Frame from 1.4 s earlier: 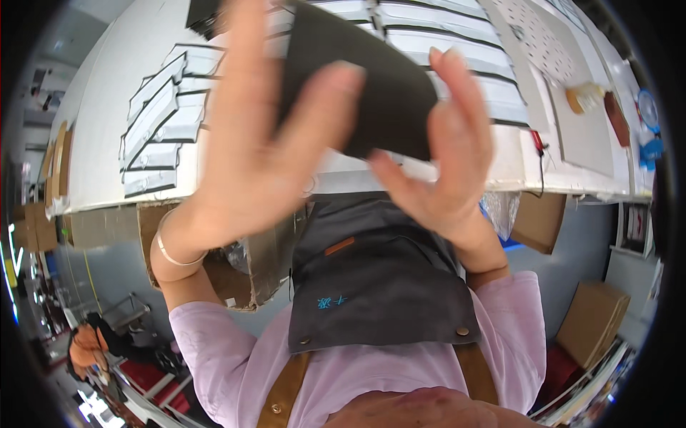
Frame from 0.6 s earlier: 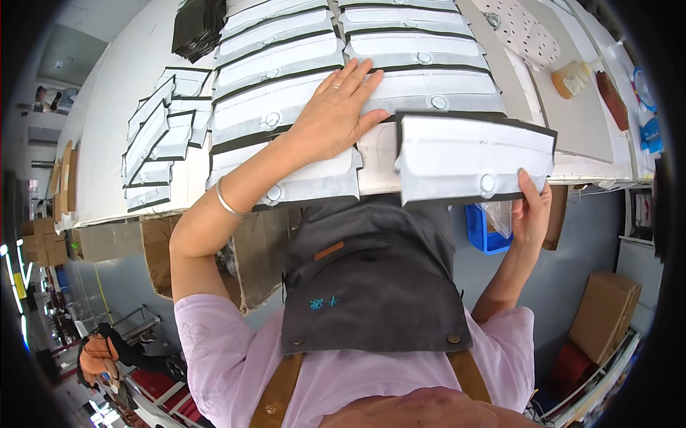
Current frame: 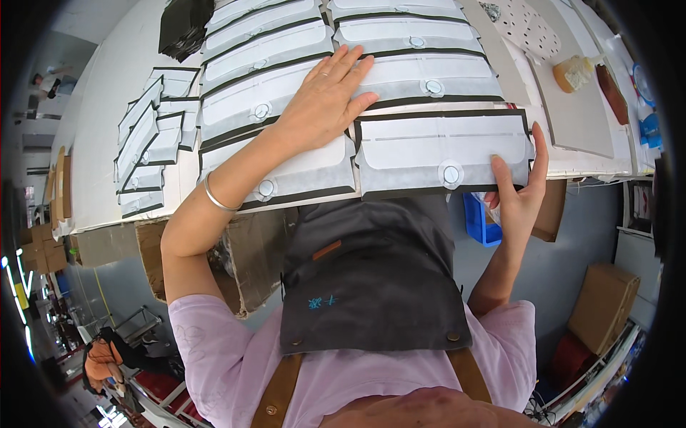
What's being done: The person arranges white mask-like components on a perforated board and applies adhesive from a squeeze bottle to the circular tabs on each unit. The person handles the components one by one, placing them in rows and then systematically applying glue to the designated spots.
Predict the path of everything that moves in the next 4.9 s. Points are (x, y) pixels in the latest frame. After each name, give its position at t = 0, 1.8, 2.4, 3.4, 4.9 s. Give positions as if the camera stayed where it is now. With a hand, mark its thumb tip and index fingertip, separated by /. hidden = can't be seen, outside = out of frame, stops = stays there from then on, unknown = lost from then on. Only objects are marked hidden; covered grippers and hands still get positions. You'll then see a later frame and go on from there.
squeeze bottle of amber glue: (573, 73) hidden (617, 112) (611, 133) (605, 62)
white polka-dot cloth: (525, 29) (525, 29) (525, 29) (525, 29) (527, 44)
left hand: (372, 96)/(368, 57) (330, 160)/(328, 104) (332, 157)/(332, 105) outside outside/(521, 10)
right hand: (498, 158)/(529, 126) (565, 82)/(555, 62) (622, 119)/(621, 106) (589, 137)/(614, 153) (598, 62)/(592, 49)

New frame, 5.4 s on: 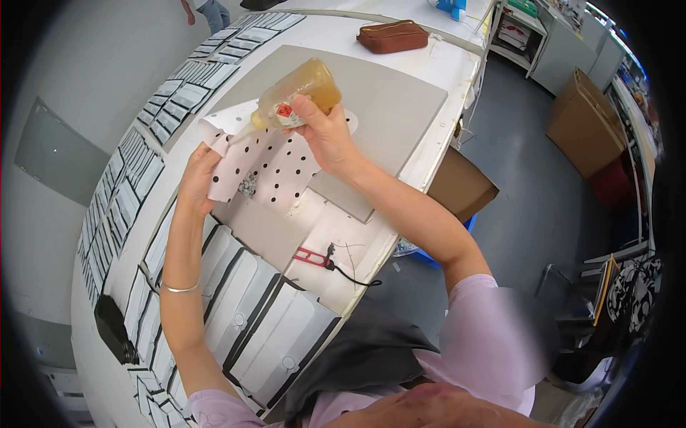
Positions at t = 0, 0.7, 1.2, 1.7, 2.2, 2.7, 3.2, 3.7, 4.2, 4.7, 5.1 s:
squeeze bottle of amber glue: (298, 96) (294, 101) (320, 89) (315, 99) (312, 96) (320, 85) (322, 76) (321, 62) (290, 47) (275, 67) (293, 53)
crumpled gray-white wad: (249, 184) (249, 184) (249, 184) (249, 184) (249, 184) (250, 173) (174, 276) outside outside outside outside
left hand: (223, 142)/(233, 134) (222, 143)/(229, 132) (221, 138)/(236, 130) (225, 131)/(234, 116) (184, 133)/(179, 125) (261, 187)/(243, 169) (208, 268)/(184, 251) outside outside outside/(274, 423) outside
right hand: (296, 99)/(290, 87) (282, 116)/(288, 89) (327, 72)/(311, 77) (319, 81)/(302, 91) (326, 76)/(304, 85) (324, 73)/(314, 69) (316, 75)/(316, 69) (317, 53)/(312, 49) (289, 40)/(281, 33) (266, 62)/(264, 55) (289, 40)/(285, 38)

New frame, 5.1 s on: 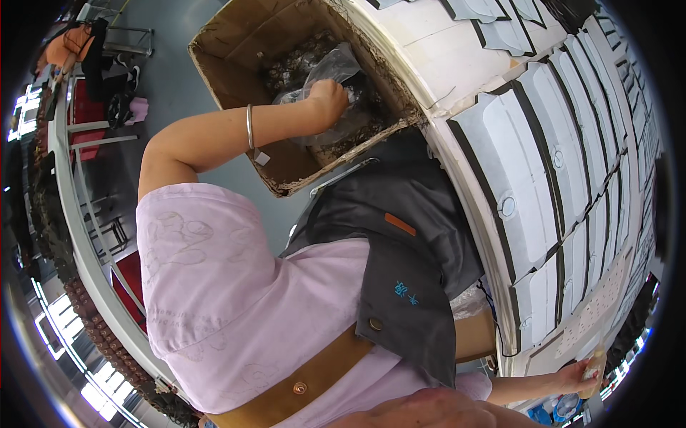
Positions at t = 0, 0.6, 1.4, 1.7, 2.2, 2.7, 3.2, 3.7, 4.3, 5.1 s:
squeeze bottle of amber glue: (593, 372) (594, 377) (566, 372) (558, 379) (556, 377) (552, 373) stops
clear plastic bag: (327, 94) (437, 154) stops
left hand: (323, 113)/(324, 111) (371, 3)/outside (501, 297)/(526, 298) stops
right hand: (594, 380)/(598, 375) (591, 389)/(601, 372) (563, 382)/(583, 365) (554, 389)/(574, 372) (553, 384)/(571, 370) (548, 383)/(569, 369) (542, 375)/(565, 356) (534, 386)/(569, 357) (533, 389)/(571, 359) (542, 386)/(572, 353)

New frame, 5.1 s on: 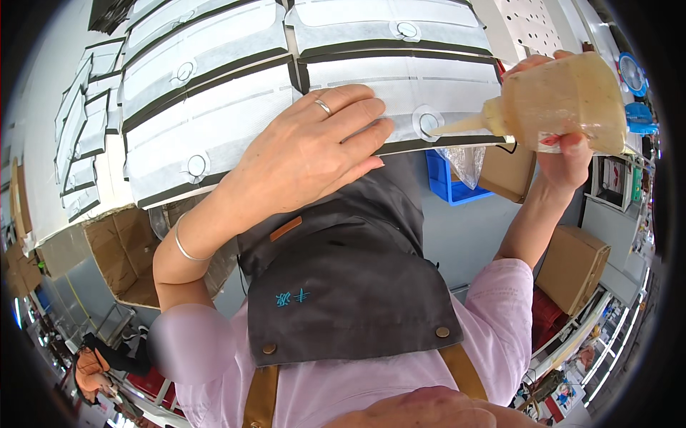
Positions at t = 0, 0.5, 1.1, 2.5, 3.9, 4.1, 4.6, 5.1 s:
squeeze bottle of amber glue: (560, 104) (556, 104) hidden outside outside outside outside hidden
left hand: (370, 165)/(386, 128) (372, 165)/(384, 128) (356, 153)/(374, 74) outside outside stops
right hand: (573, 139)/(547, 48) (560, 150)/(544, 53) unknown

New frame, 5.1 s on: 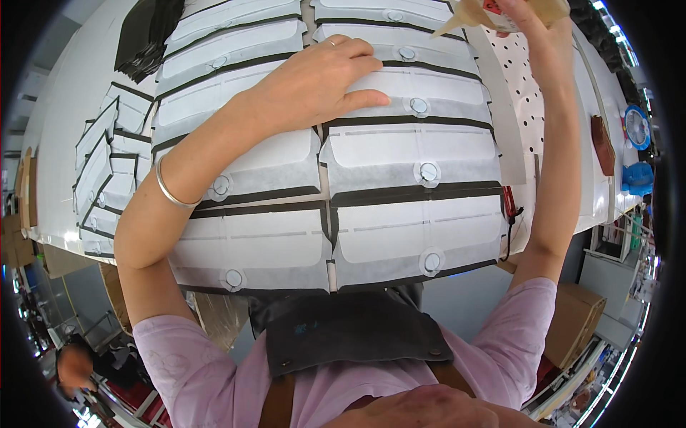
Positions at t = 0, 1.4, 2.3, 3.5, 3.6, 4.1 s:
squeeze bottle of amber glue: (509, 11) (565, 40) (504, 62) (544, 134) (532, 132) (525, 129)
left hand: (380, 101)/(372, 65) (374, 106)/(370, 65) (385, 172)/(386, 130) (379, 231)/(395, 183) (378, 241)/(394, 193) (379, 240)/(393, 192)
right hand: outside (534, 27)/(563, 0) (491, 56)/(493, 29) (568, 153)/(556, 115) (533, 145)/(529, 105) (519, 150)/(522, 98)

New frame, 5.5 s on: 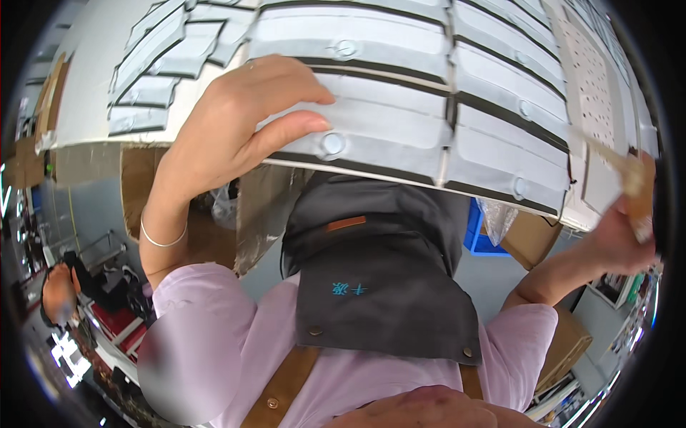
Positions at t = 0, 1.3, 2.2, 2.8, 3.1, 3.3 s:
squeeze bottle of amber glue: hidden (443, 98) outside outside outside outside
left hand: (324, 134)/(323, 98) (302, 195)/(302, 151) (307, 139)/(303, 89) (321, 121)/(319, 74) stops

